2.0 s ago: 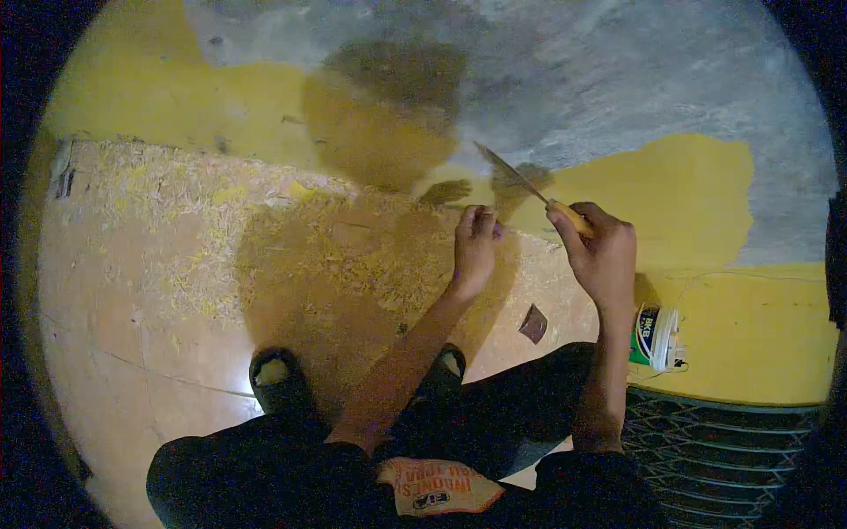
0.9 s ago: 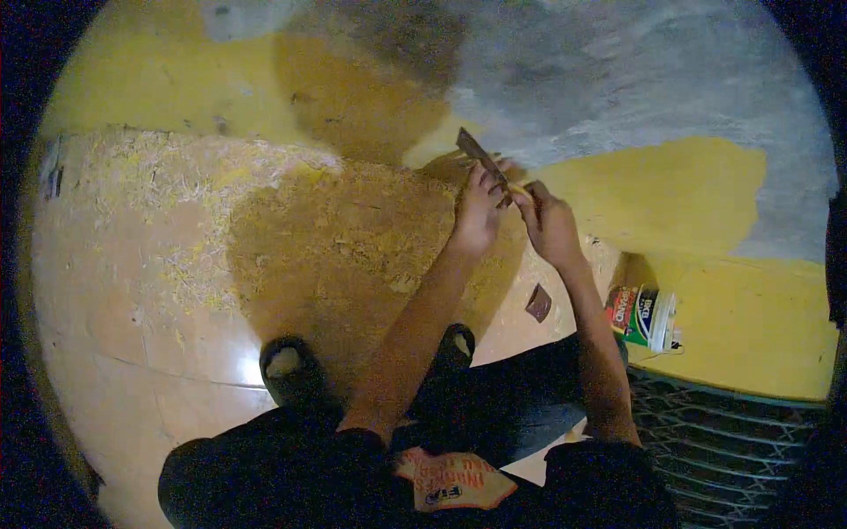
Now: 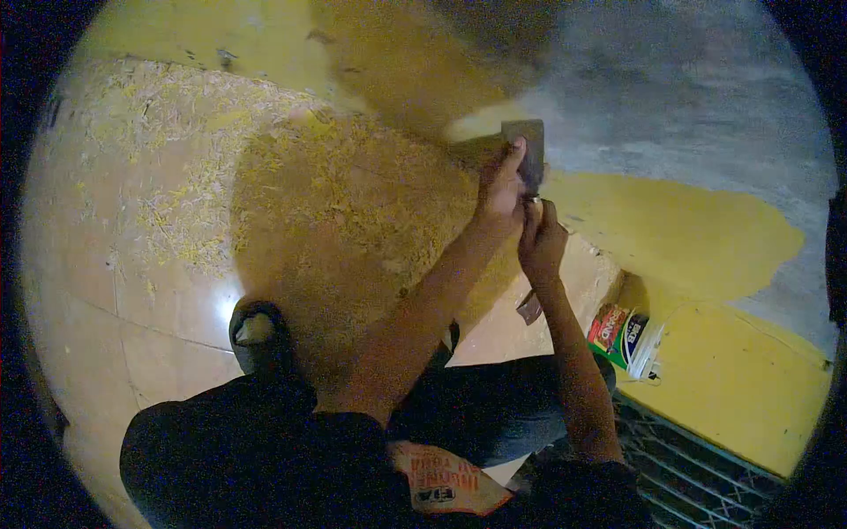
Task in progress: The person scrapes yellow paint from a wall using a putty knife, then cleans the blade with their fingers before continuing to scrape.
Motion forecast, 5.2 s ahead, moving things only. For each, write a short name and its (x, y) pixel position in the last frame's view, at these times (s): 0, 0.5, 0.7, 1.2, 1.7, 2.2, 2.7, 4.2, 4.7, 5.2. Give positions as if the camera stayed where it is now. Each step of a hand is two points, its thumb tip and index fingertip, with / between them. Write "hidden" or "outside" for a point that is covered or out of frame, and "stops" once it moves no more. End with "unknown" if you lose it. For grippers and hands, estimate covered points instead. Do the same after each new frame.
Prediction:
putty knife with yellow handle: (529, 173) (528, 170) (532, 173) (535, 168) (552, 178) (542, 167) (555, 175) (536, 169) (538, 174) (527, 164)
left hand: (518, 142)/(533, 154) (507, 135)/(529, 148) (516, 141)/(531, 152) (520, 140)/(537, 150) (524, 140)/(545, 155) (525, 136)/(542, 147) (542, 143)/(554, 156) (520, 140)/(533, 152) (516, 136)/(536, 153) (506, 131)/(527, 147)
right hand: (533, 207)/(537, 202) (527, 199)/(533, 197) (534, 204)/(539, 201) (543, 201)/(549, 198) (547, 205)/(553, 202) (547, 201)/(551, 201) (555, 207)/(559, 208) (540, 205)/(548, 206) (539, 200)/(546, 201) (530, 195)/(540, 201)

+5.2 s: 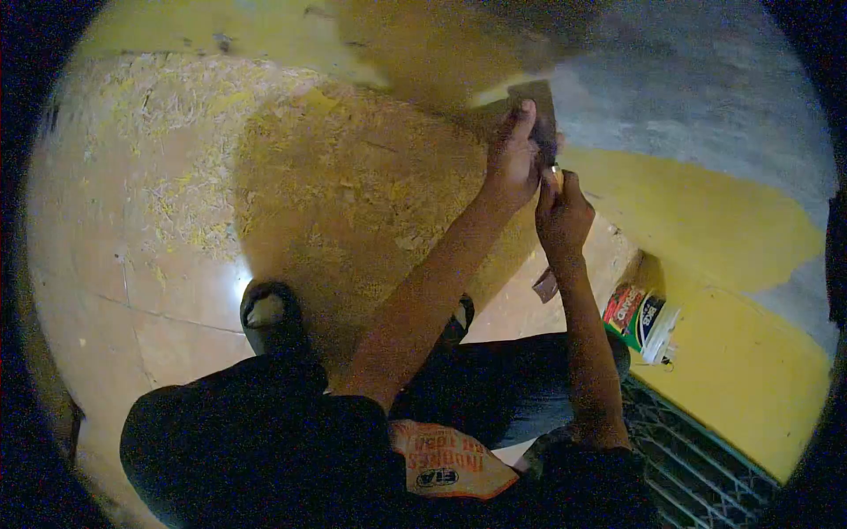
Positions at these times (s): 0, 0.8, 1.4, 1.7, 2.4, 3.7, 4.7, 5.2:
putty knife with yellow handle: (544, 139) (538, 130) (560, 148) (550, 140) (542, 127) (550, 139) (558, 151) (550, 134)
left hand: (522, 104)/(544, 121) (513, 99)/(535, 111) (544, 112)/(556, 125) (534, 104)/(545, 117) (524, 99)/(542, 113) (531, 102)/(542, 113) (541, 109)/(553, 130) (536, 103)/(547, 118)

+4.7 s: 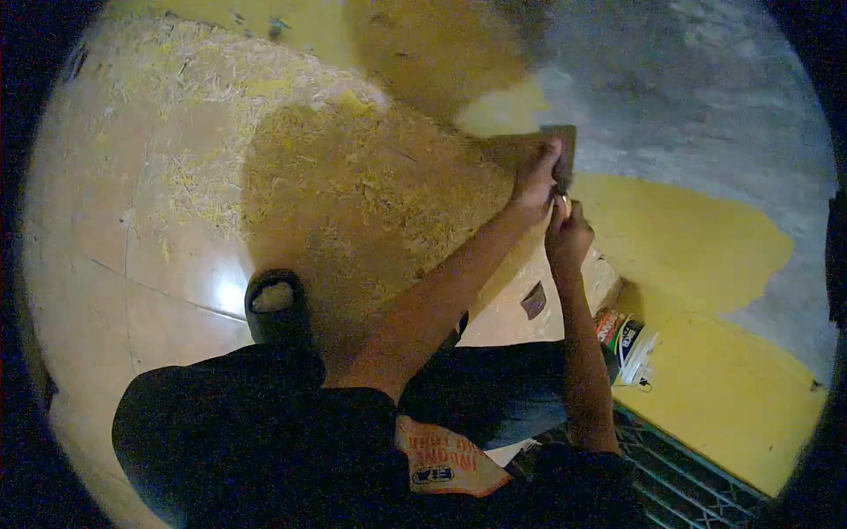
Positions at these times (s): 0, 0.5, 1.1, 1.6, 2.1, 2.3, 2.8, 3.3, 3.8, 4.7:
putty knife with yellow handle: (562, 172) (558, 157) (550, 149) (557, 151) (563, 161) (575, 170) (567, 159) (568, 158) (575, 164) (570, 157)
left hand: (553, 135)/(560, 154) (549, 130)/(556, 143) (539, 121)/(550, 136) (546, 119)/(554, 133) (556, 127)/(562, 139) (566, 136)/(570, 149) (556, 125)/(565, 139) (554, 122)/(565, 137) (559, 129)/(569, 140) (557, 122)/(567, 137)
right hand: (556, 195)/(563, 204) (558, 188)/(564, 199) (550, 179)/(558, 184) (556, 175)/(561, 184) (564, 185)/(566, 192) (569, 192)/(573, 201) (562, 184)/(566, 194) (565, 184)/(573, 193) (569, 190)/(578, 198) (568, 183)/(571, 196)

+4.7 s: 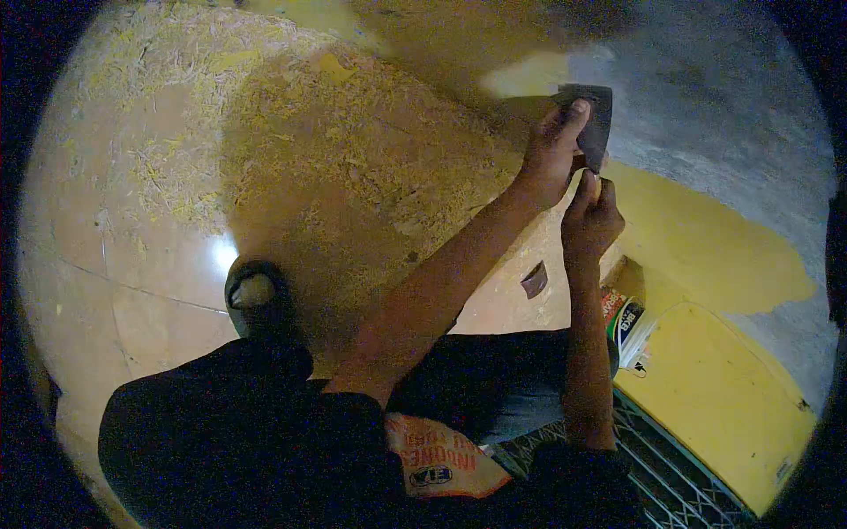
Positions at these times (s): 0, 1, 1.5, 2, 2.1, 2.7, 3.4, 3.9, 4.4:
putty knife with yellow handle: (593, 145) (582, 149) (578, 141) (539, 107) (560, 129) (575, 125) (582, 134) (567, 112) (528, 78)
left hand: (582, 103)/(591, 121) (567, 110)/(588, 133) (568, 98)/(576, 112) (517, 81)/(549, 114) (552, 114)/(573, 147) (570, 114)/(585, 141) (576, 127)/(595, 159) (560, 100)/(584, 132) (501, 50)/(538, 74)
right hand: (586, 175)/(588, 188) (577, 186)/(582, 195) (566, 170)/(576, 179) (538, 148)/(551, 134) (560, 168)/(570, 155) (574, 162)/(581, 153) (581, 177)/(587, 172) (570, 153)/(577, 148) (535, 119)/(546, 105)

